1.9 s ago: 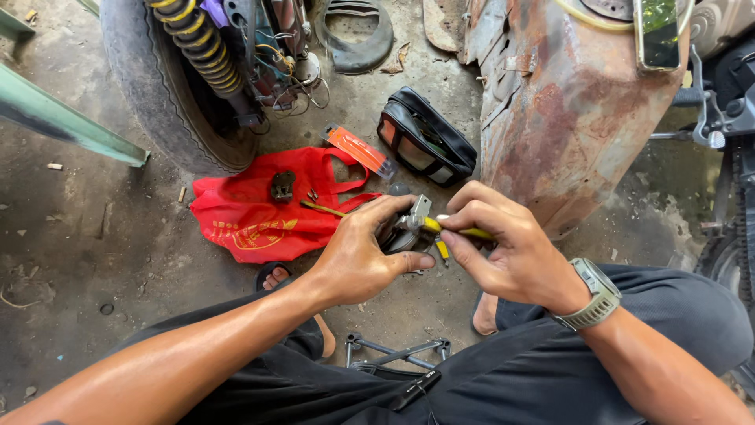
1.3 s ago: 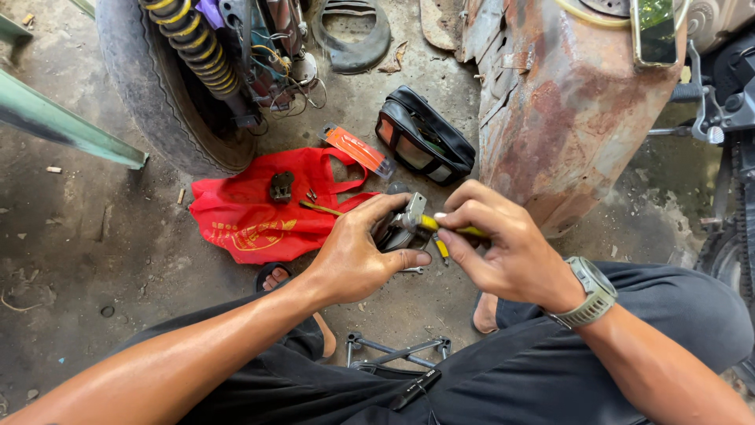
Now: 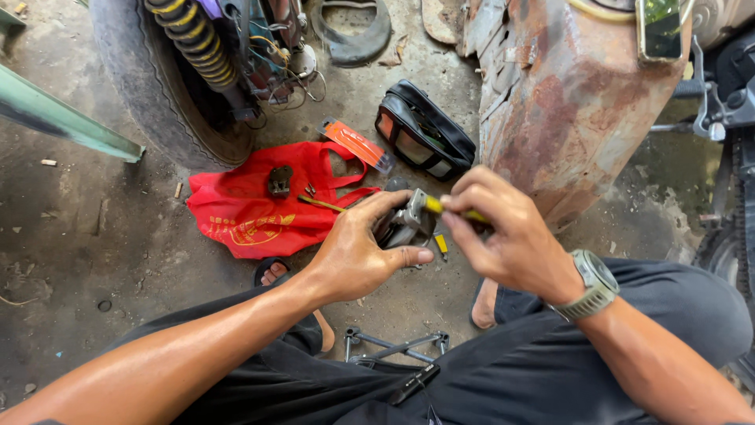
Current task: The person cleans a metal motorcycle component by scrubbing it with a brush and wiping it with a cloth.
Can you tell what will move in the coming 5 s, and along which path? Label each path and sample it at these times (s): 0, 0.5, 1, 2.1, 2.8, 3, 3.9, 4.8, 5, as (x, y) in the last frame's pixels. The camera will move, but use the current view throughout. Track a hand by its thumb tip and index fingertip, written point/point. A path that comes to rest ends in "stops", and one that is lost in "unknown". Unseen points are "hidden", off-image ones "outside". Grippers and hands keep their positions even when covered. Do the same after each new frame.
yellow-handled wire brush: (470, 215) (465, 229) (469, 214) (467, 209) (466, 227) (470, 212) (469, 218) (502, 188) (498, 199)
right hand: (444, 211)/(447, 212) (437, 227)/(444, 229) (442, 204)/(448, 207) (443, 201)/(446, 203) (438, 218)/(442, 219) (444, 201)/(447, 204) (441, 217)/(445, 215) (473, 180)/(478, 181) (467, 195)/(470, 191)

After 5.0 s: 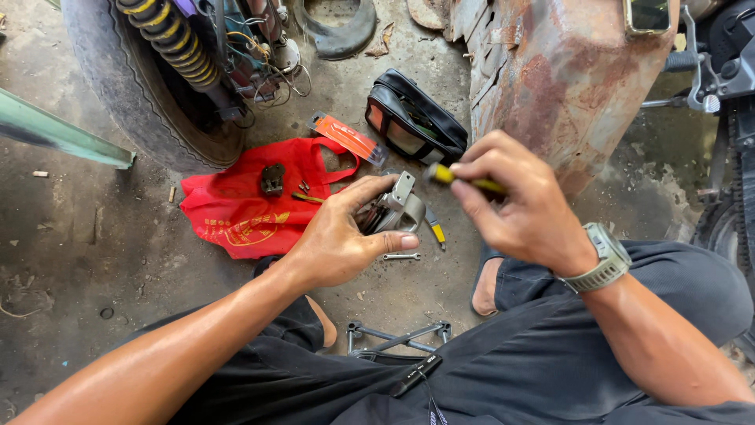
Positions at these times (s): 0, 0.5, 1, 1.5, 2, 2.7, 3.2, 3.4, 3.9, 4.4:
domed silver metal motorcycle part: (394, 209) (404, 224) (402, 229) (401, 225) (402, 225) (400, 223) (403, 227) (400, 229) (394, 222) (395, 221)
yellow-handled wire brush: (484, 184) (475, 179) (462, 194) (470, 184) (464, 182) (472, 185) (476, 173) (465, 186) (469, 176) (467, 183)
left hand: (414, 241)/(404, 179) (415, 242)/(417, 192) (425, 263)/(423, 197) (425, 254)/(421, 196) (427, 253)/(423, 200) (424, 252)/(416, 179) (426, 255)/(420, 179) (426, 259)/(419, 181) (422, 255)/(414, 169) (426, 260)/(419, 172)
right hand: (452, 181)/(456, 178) (441, 196)/(436, 196) (429, 216)/(423, 212) (437, 198)/(440, 202) (431, 198)/(440, 205) (442, 199)/(436, 191) (451, 189)/(441, 190) (435, 203)/(428, 203) (440, 192)/(435, 189) (446, 199)/(445, 188)

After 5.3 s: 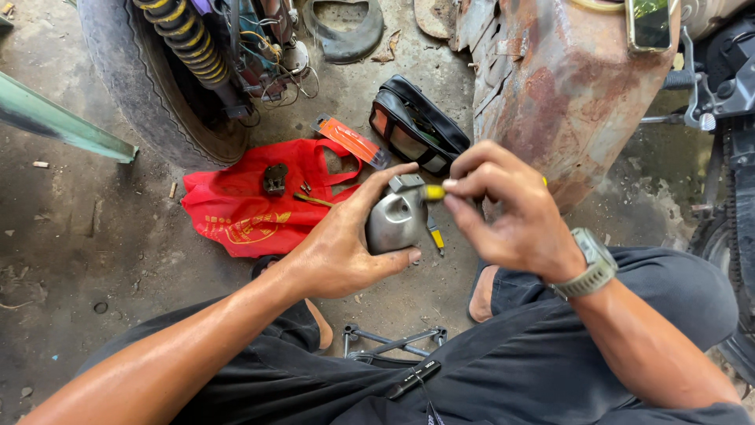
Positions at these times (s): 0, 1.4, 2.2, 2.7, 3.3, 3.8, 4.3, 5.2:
domed silver metal motorcycle part: (396, 216) (397, 223) (391, 218) (388, 218) (389, 216) (378, 213) stops
yellow-handled wire brush: (474, 187) (470, 192) (472, 187) (453, 211) (447, 223) (459, 194) (443, 221) (456, 199)
left hand: (418, 258)/(418, 167) (384, 184)/(416, 199) (375, 172)/(393, 194) (369, 170)/(391, 197) (371, 171)/(389, 199) (359, 166)/(383, 185) (370, 171)/(394, 188) (370, 172)/(386, 197)
right hand: (445, 195)/(458, 198) (439, 202)/(452, 202) (436, 196)/(442, 196) (417, 229)/(421, 223) (417, 246)/(414, 237) (428, 204)/(429, 200) (411, 237)/(416, 244) (426, 212)/(430, 216)

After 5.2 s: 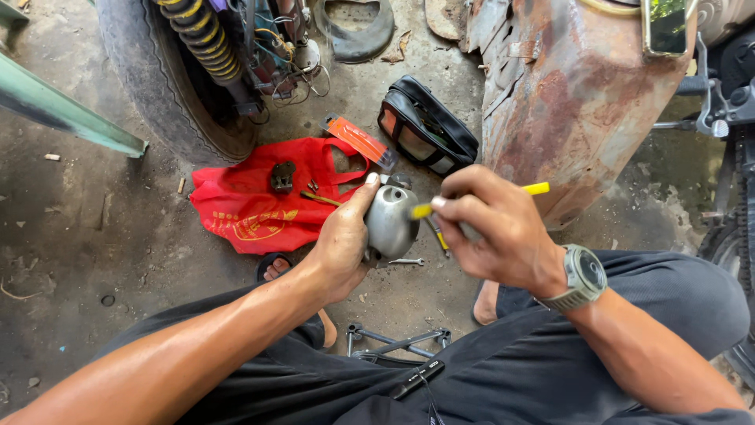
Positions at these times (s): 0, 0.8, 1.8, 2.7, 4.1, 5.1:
yellow-handled wire brush: (470, 201) (469, 200) (470, 205) (456, 223) (459, 218) (450, 228)
left hand: (382, 172)/(397, 198) (378, 171)/(398, 194) (374, 169)/(398, 193) (375, 166)/(395, 192) (370, 165)/(395, 192) (361, 163)/(385, 189)
right hand: (438, 213)/(442, 217) (438, 210)/(440, 214) (440, 213)/(442, 218) (427, 241)/(429, 244) (428, 237)/(429, 238) (422, 252)/(420, 246)

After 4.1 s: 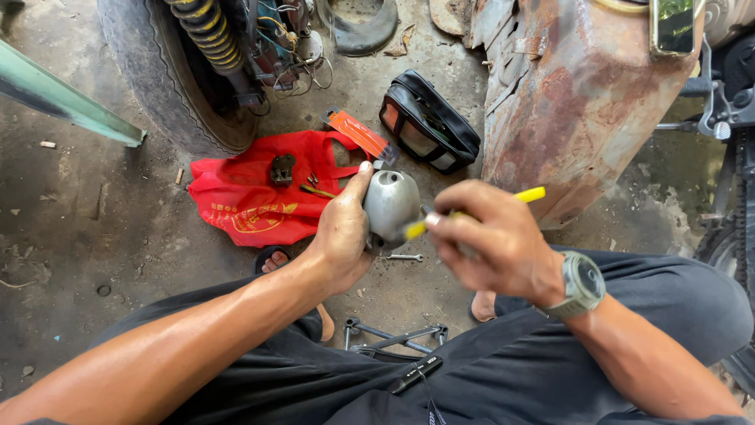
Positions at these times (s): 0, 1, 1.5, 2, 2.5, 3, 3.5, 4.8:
yellow-handled wire brush: (465, 214) (455, 224) (467, 212) (445, 239) (467, 212) (447, 237) (460, 222) (462, 215)
left hand: (375, 158)/(399, 186) (365, 155)/(389, 182) (364, 160)/(387, 187) (373, 159)/(392, 185) (367, 162)/(387, 189) (371, 161)/(390, 185) (368, 160)/(389, 186) (358, 151)/(388, 179)
right hand: (433, 232)/(434, 233) (427, 247)/(425, 241) (435, 224)/(435, 225) (411, 264)/(408, 258) (436, 221)/(435, 219) (418, 256)/(414, 255) (432, 247)/(429, 237) (436, 228)/(435, 226)

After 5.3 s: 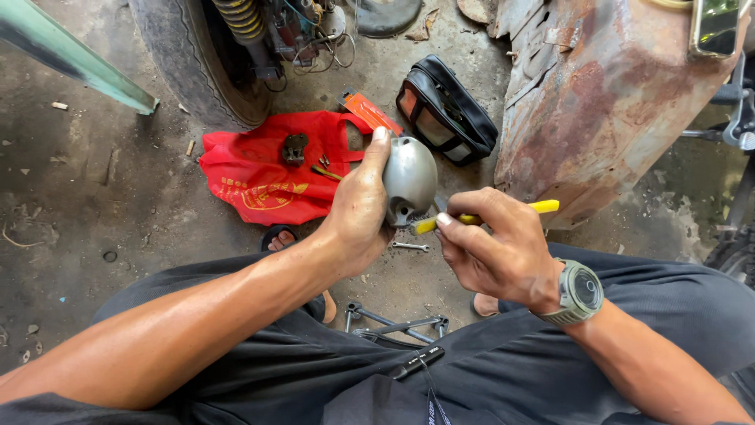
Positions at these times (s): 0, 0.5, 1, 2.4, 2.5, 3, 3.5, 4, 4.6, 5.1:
domed silver metal motorcycle part: (409, 178) (405, 171) (408, 169) (406, 180) (403, 178) (408, 184) (412, 187) (411, 188) (403, 164) (380, 135)
yellow-handled wire brush: (474, 218) (478, 206) (466, 218) (491, 206) (505, 195) (494, 205) (497, 208) (493, 206) (475, 225) (446, 194)
left hand: (387, 135)/(412, 160) (376, 123)/(407, 153) (378, 126)/(411, 152) (377, 139)/(412, 162) (374, 133)/(407, 157) (385, 141)/(412, 161) (394, 144)/(415, 164) (408, 146)/(396, 165) (386, 128)/(369, 132) (363, 108)/(336, 109)
right hand: (441, 228)/(442, 229) (449, 208)/(450, 207) (437, 225)/(437, 221) (455, 218)/(461, 219) (469, 199)/(478, 200) (459, 220)/(465, 221) (459, 225)/(464, 227) (453, 219)/(455, 219) (445, 214)/(449, 205) (425, 181)/(435, 183)

